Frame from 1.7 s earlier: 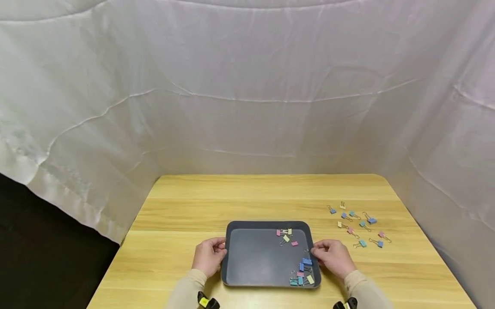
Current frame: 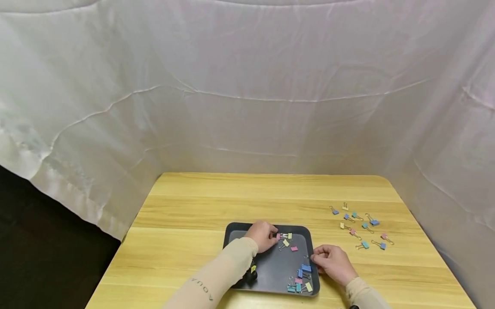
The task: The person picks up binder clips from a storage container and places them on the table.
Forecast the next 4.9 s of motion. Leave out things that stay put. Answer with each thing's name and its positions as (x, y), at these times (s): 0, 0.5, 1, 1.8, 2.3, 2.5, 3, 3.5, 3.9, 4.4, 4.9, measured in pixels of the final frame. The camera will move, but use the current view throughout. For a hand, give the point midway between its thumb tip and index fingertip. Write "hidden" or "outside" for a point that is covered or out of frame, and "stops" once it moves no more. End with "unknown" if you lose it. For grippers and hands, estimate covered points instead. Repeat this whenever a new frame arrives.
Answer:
pink binder clip: (278, 236) (280, 236) (281, 237) (281, 238) (282, 240) (276, 236) (221, 215) (181, 227) (176, 231) stops
left hand: (279, 235) (281, 240) (284, 240) (281, 239) (282, 241) (277, 237) (224, 215) (182, 228) (177, 233) (194, 220) (253, 220)

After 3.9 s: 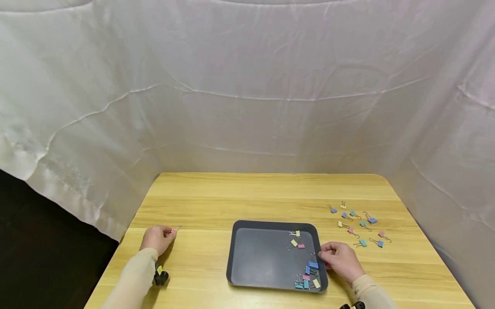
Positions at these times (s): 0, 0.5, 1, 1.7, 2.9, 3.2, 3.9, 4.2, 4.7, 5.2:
yellow binder clip: (294, 243) (294, 243) (294, 243) (289, 246) (277, 223) (255, 208) (199, 209) (191, 212) (179, 212) hidden
left hand: (175, 233) (192, 220) (251, 220) (286, 241) (279, 222) (256, 206) (202, 207) (194, 211) (182, 212) (181, 212)

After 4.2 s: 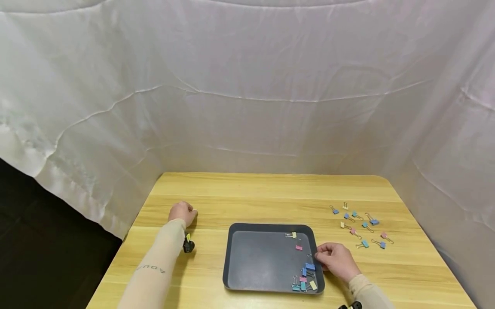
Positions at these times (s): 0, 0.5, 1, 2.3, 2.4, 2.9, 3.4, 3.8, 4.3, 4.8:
yellow binder clip: (194, 211) (182, 211) hidden (180, 215) stops
yellow binder clip: (294, 235) (294, 235) (294, 235) (294, 235) (294, 235) (294, 235) (297, 240) (297, 241) (295, 243) (276, 222)
left hand: (196, 210) (184, 211) (184, 211) (272, 229) (275, 231) (293, 238) (299, 243) (298, 244) (297, 245) (277, 223)

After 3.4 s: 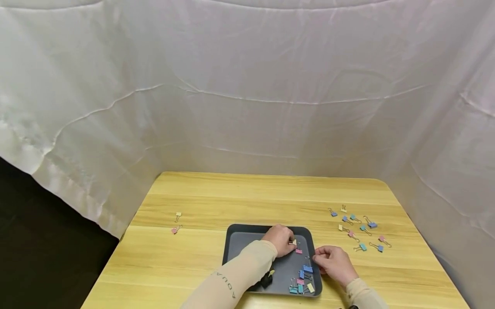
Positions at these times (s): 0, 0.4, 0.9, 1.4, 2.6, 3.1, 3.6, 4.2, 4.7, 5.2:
yellow binder clip: (295, 242) (294, 243) (293, 244) (274, 223) (194, 217) stops
left hand: (297, 244) (296, 246) (294, 246) (276, 224) (197, 219) (199, 214) (239, 215) (283, 236) (299, 248) (303, 253)

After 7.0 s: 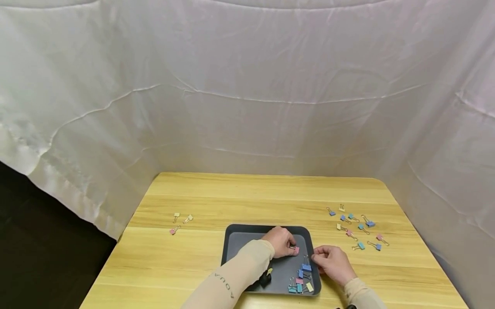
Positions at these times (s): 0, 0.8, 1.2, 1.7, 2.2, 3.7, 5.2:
pink binder clip: (296, 250) (285, 237) (251, 214) (217, 212) (203, 217) stops
left hand: (298, 250) (287, 239) (254, 214) (220, 211) (206, 218) (288, 243) (309, 266)

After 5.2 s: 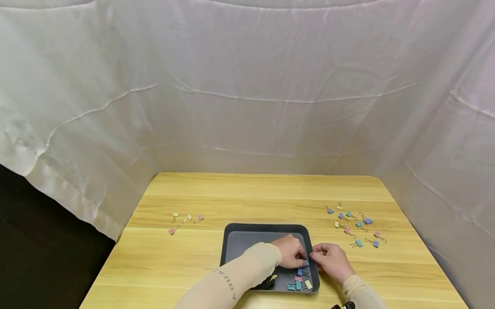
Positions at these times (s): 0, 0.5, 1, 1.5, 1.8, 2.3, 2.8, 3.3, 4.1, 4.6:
blue binder clip: (306, 264) (306, 267) (300, 252) (299, 258) (296, 255) (293, 253) (269, 224) (205, 216) (187, 233) hidden
left hand: (307, 263) (307, 268) (301, 259) (304, 261) (299, 259) (294, 255) (270, 226) (208, 218) (188, 235) (199, 228)

